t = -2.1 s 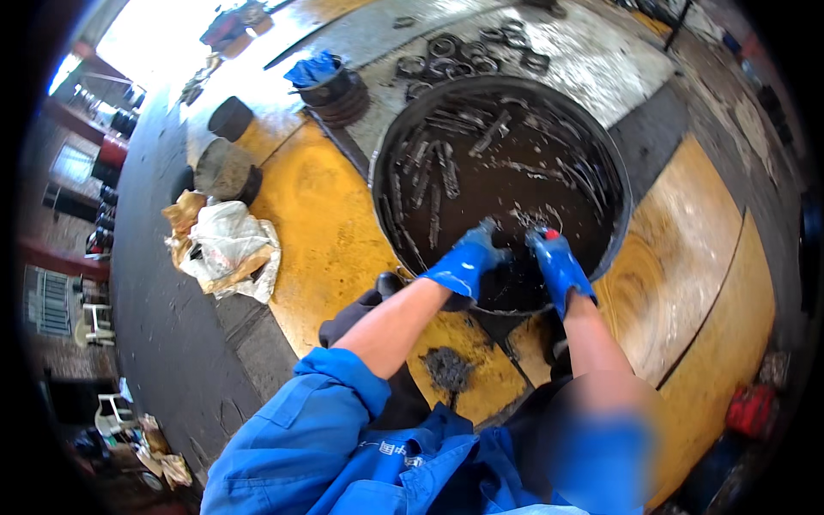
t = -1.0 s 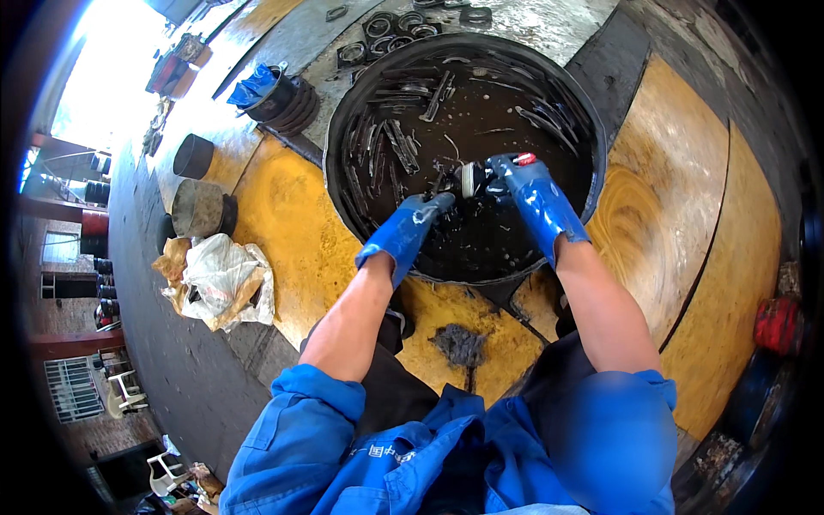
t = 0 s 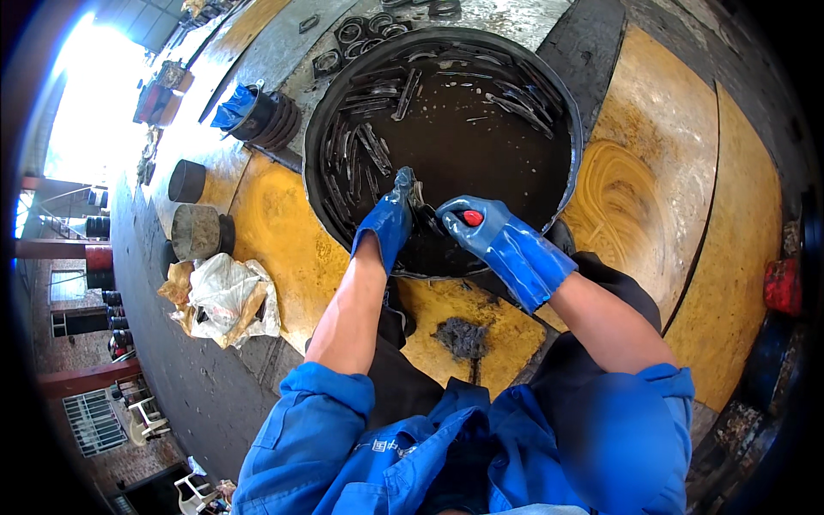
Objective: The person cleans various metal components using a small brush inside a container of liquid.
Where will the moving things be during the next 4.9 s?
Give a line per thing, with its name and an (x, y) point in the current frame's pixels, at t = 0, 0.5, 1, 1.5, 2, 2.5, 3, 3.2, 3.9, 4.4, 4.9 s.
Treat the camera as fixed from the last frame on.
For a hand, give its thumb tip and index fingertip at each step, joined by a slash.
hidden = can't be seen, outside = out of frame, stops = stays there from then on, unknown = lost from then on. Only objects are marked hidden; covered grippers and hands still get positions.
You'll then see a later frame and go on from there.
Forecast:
small paintbrush with red-tipped handle: (444, 219) (443, 223) (436, 201) (446, 171) (449, 168) (453, 149) (474, 140) (476, 143) (485, 143) (483, 197) (457, 200)
metal flange plate with ring collar: (420, 206) (419, 205) (419, 205) (417, 181) (416, 179) (427, 194) (428, 186) stops
left hand: (389, 209)/(395, 185) (404, 204)/(401, 186) (402, 183)/(422, 185) (423, 184)/(431, 189) (435, 189)/(437, 193) (425, 198)/(431, 197) (404, 194)/(407, 189) (403, 192)/(408, 187) (393, 196)/(404, 190) (407, 194)/(418, 190) (425, 196)/(425, 192)
right hand: (446, 220)/(443, 212) (453, 233)/(445, 226) (442, 198)/(434, 193) (451, 158)/(448, 158) (453, 155)/(448, 155) (462, 129)/(454, 130) (505, 121)/(494, 120) (505, 122)/(494, 123) (502, 123)/(495, 121) (491, 176)/(488, 183) (462, 194)/(458, 190)

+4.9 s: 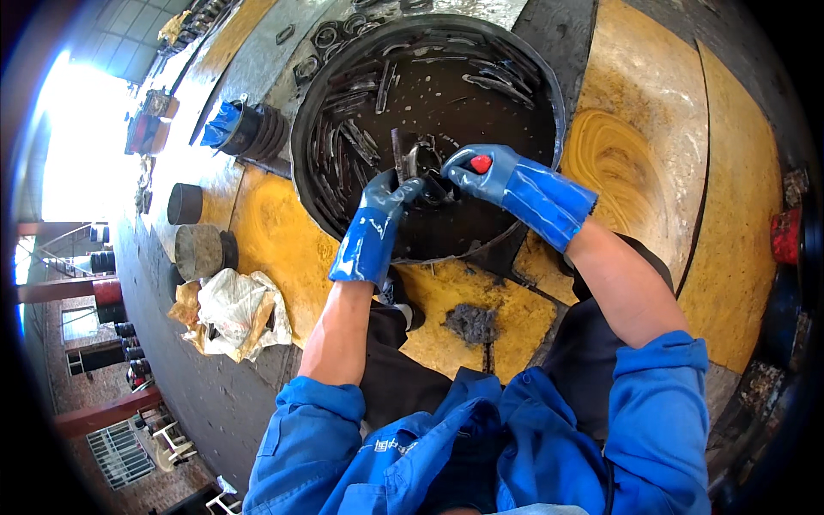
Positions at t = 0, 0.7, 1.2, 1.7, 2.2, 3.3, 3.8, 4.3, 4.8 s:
small paintbrush with red-tipped handle: (448, 180) (442, 178) (443, 179) (448, 190) (463, 148) (447, 166) (452, 163) (455, 185) (463, 163)
left hand: (416, 181)/(416, 178) (410, 184)/(421, 186) (416, 185)/(418, 186) (419, 183)/(415, 181) (405, 184)/(412, 174) (409, 180)/(422, 180) (406, 175)/(420, 172) (428, 185)/(431, 179) (413, 198)/(423, 197)
right hand: (452, 174)/(448, 170) (471, 205)/(449, 202) (464, 200)/(448, 195) (465, 205)/(451, 198) (482, 165)/(465, 153) (455, 166)/(445, 157) (458, 151)/(455, 153) (468, 185)/(458, 177) (470, 150)/(471, 151)

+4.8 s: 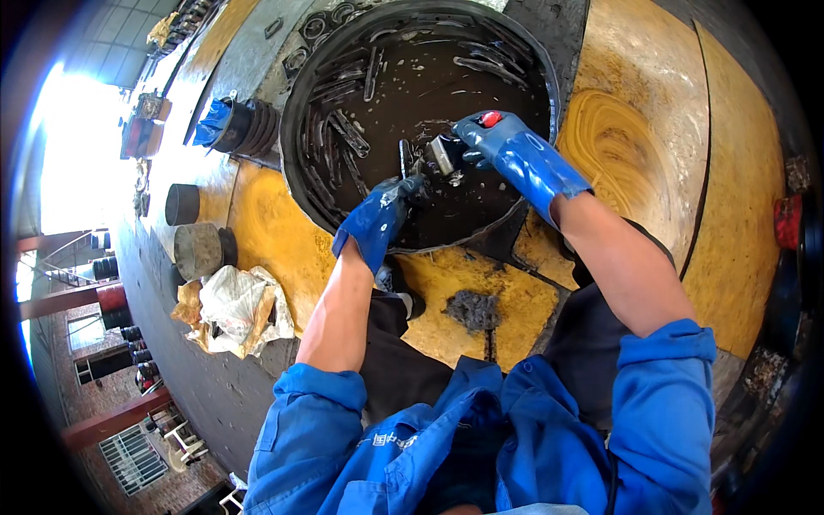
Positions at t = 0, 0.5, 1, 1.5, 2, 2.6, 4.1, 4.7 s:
small paintbrush with red-tipped handle: (453, 148) (455, 176) (438, 186) (454, 194) (451, 148) (467, 157) stops
metal flange plate with ring collar: (413, 165) (413, 170) (415, 177) (420, 195) (433, 168) (453, 174) (425, 158) (430, 157)
left hand: (404, 186)/(415, 185) (422, 188)/(428, 195) (411, 179)/(418, 192) (414, 176)/(427, 193) (442, 184)/(440, 175) (439, 200)/(456, 175) (415, 166)/(407, 154) (436, 157)/(421, 158)
right hand: (460, 134)/(461, 135) (458, 165)/(467, 175) (441, 171)/(442, 174) (462, 200)/(455, 197) (460, 147)/(456, 138) (473, 161)/(469, 155) (460, 147)/(459, 148) (457, 145)/(455, 148)

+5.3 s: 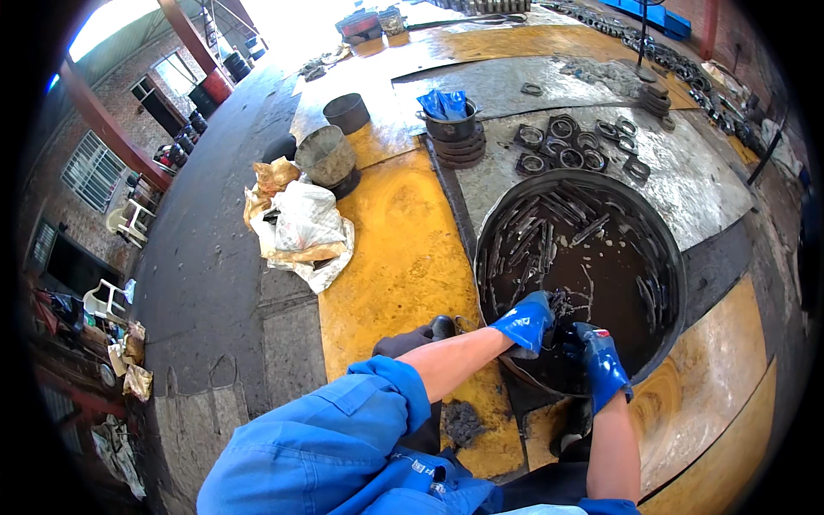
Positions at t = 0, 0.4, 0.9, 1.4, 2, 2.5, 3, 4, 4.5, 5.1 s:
small paintbrush with red-tipped handle: (578, 335) (557, 331) (563, 336) (594, 331) (584, 329) (585, 338) (585, 340) (571, 359) (574, 356) (605, 333)
metal flange plate with ring collar: (560, 310) (550, 306) (555, 309) (561, 314) (563, 319) (561, 322) (559, 325) (570, 336) (567, 333) (590, 310)
left hand: (553, 314)/(557, 305) (554, 307)/(552, 299) (557, 306)/(557, 304) (549, 307)/(546, 308) (544, 326)/(551, 312) (539, 340)/(550, 307) (548, 348)/(551, 328) (558, 339)/(560, 331) (556, 352)/(565, 344) (595, 303)/(603, 287)
right hand: (579, 326)/(575, 324) (559, 334)/(557, 323) (568, 344)/(560, 333) (592, 320)/(590, 315) (602, 324)/(595, 320) (601, 324)/(594, 324) (587, 332)/(577, 331) (569, 369)/(564, 361) (573, 360)/(572, 350) (615, 326)/(605, 323)

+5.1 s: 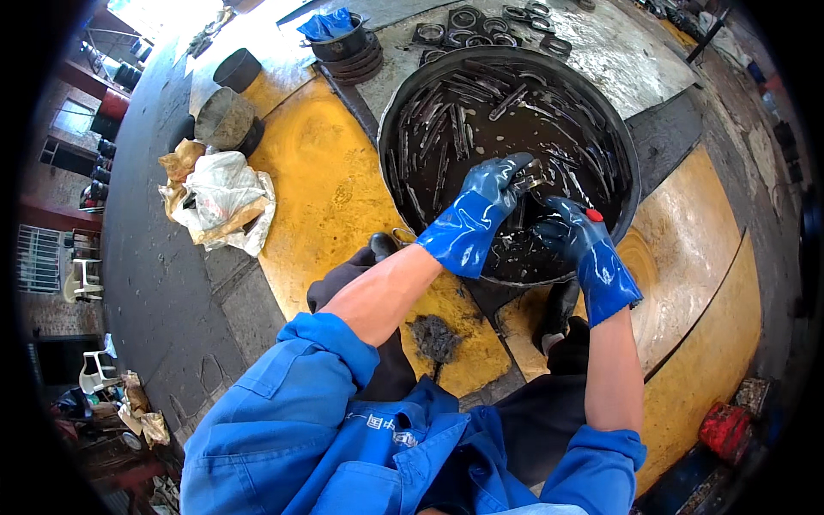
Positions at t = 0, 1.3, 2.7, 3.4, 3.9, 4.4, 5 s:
small paintbrush with red-tipped handle: (551, 211) (528, 204) (524, 202) (518, 202) stops
metal flange plate with ring collar: (525, 188) (508, 134) hidden hidden (501, 135) stops
left hand: (529, 180)/(534, 160) (472, 116)/(472, 104) unknown
right hand: (560, 202)/(548, 201) (554, 195)/(547, 195) (546, 193)/(540, 191) (539, 195)/(535, 193) stops

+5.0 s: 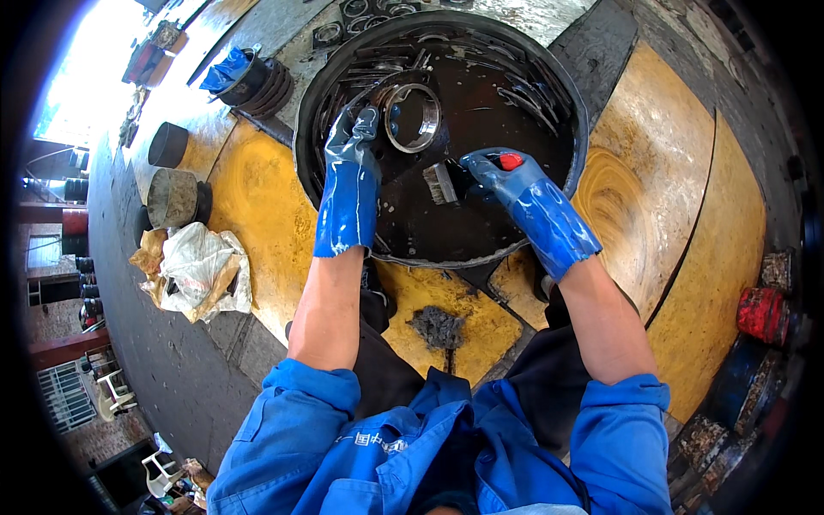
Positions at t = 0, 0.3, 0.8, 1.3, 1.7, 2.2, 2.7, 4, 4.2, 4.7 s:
small paintbrush with red-tipped handle: (453, 180) (453, 180) (453, 180) (454, 181) (452, 185) (453, 186) (453, 193) (481, 182) (481, 177) (494, 174)
metal flange plate with ring collar: (408, 117) (408, 118) (409, 118) (412, 119) (409, 121) (408, 127) (408, 134) hidden hidden hidden
left hand: (371, 109)/(372, 97) (371, 111)/(373, 99) (370, 109)/(375, 99) (371, 107)/(378, 98) (371, 112)/(370, 101) (371, 119)/(373, 102) (379, 119)/(381, 99) (433, 157)/(424, 149) (441, 172)/(430, 159) (404, 128)/(381, 104)
right hand: (471, 165)/(467, 161) (471, 164)/(467, 162) (468, 164)/(465, 164) (460, 168)/(458, 169) (456, 173)/(455, 171) (457, 177)/(456, 177) (456, 185)/(454, 186) (477, 185)/(475, 182) (478, 180)/(478, 179) (492, 176)/(493, 175)

